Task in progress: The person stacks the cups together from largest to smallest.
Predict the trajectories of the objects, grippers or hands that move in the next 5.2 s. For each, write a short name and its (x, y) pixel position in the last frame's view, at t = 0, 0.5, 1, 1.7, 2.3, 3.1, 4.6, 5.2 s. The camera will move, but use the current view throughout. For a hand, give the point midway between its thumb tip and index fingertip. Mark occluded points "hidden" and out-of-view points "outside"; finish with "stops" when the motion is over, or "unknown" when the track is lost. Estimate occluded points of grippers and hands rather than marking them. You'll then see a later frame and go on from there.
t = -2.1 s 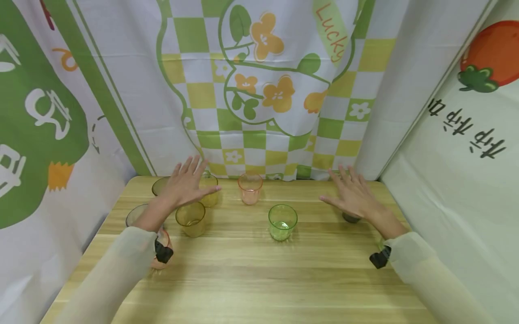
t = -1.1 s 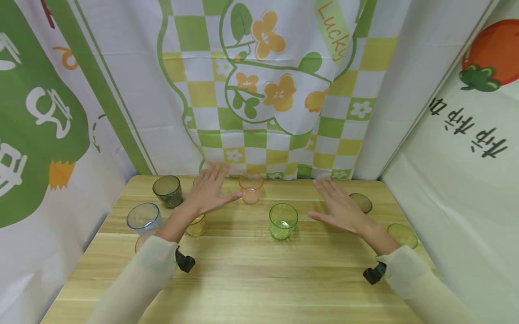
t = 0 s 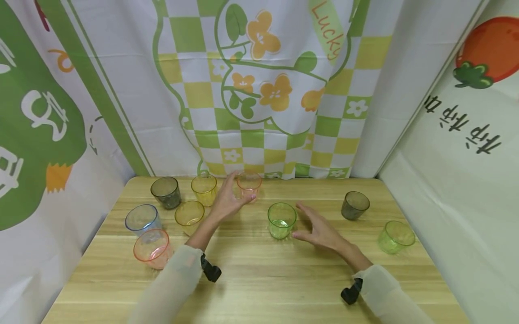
pink transparent cup: (249, 187) (249, 187) (249, 187) (249, 188) (249, 188) (254, 189) (269, 197) (272, 204)
left hand: (250, 182) (249, 182) (250, 182) (252, 182) (251, 181) (254, 179) (269, 192) (271, 199)
right hand: (298, 217) (291, 218) (286, 221) (286, 222) (286, 222) (286, 223) (285, 219) (283, 219)

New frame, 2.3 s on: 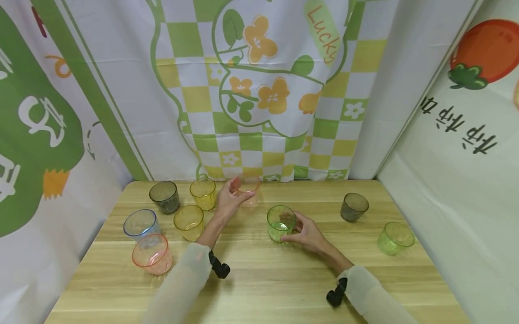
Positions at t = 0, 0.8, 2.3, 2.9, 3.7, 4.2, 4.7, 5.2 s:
pink transparent cup: (248, 191) (253, 192) (268, 199) (271, 207) (273, 210) (276, 214) stops
left hand: (250, 184) (253, 182) (268, 195) (270, 202) (273, 206) stops

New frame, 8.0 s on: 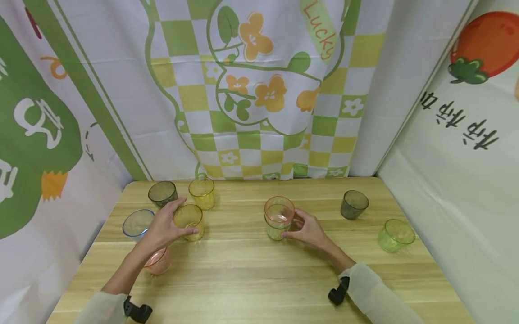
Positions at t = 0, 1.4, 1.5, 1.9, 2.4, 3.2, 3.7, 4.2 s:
yellow transparent cup: (189, 222) (191, 220) (192, 220) (197, 216) (206, 208) (222, 198) (232, 193) (241, 189)
left hand: (196, 213) (199, 214) (199, 213) (206, 208) (214, 202) (229, 192) (239, 187) (248, 184)

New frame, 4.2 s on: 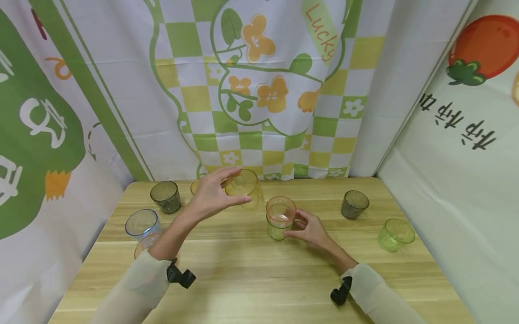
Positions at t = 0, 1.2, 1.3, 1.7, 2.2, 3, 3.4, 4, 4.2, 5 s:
yellow transparent cup: (244, 188) (275, 198) (277, 199) (282, 206) stops
left hand: (251, 183) (283, 193) (284, 195) (290, 201) (289, 202) (287, 201) (286, 202) (273, 189) (258, 181) (223, 179)

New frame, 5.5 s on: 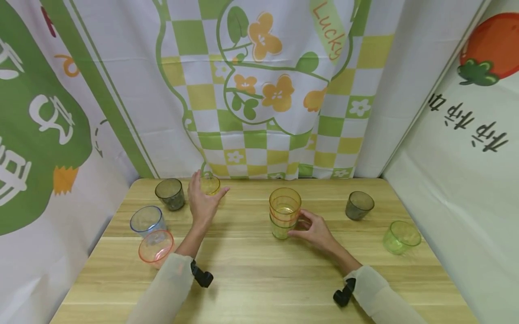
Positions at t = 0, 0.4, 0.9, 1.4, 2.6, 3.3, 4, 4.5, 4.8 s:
yellow transparent cup: (209, 187) (209, 187) (209, 187) (210, 188) (217, 190) (224, 190) (228, 188) (233, 185) (239, 184)
left hand: (219, 179) (218, 181) (219, 182) (217, 182) (224, 181) (229, 181) (234, 179) (239, 177) (245, 175)

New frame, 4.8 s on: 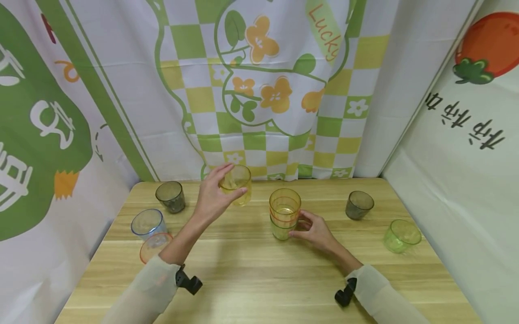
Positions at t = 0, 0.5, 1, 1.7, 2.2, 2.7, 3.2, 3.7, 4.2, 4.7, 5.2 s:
yellow transparent cup: (238, 184) (247, 183) (255, 181) (268, 181) (275, 185) (279, 190) (282, 195) stops
left hand: (245, 176) (255, 175) (263, 175) (277, 175) (284, 180) (287, 185) (291, 190) (292, 193) (292, 193) (291, 191) (274, 193)

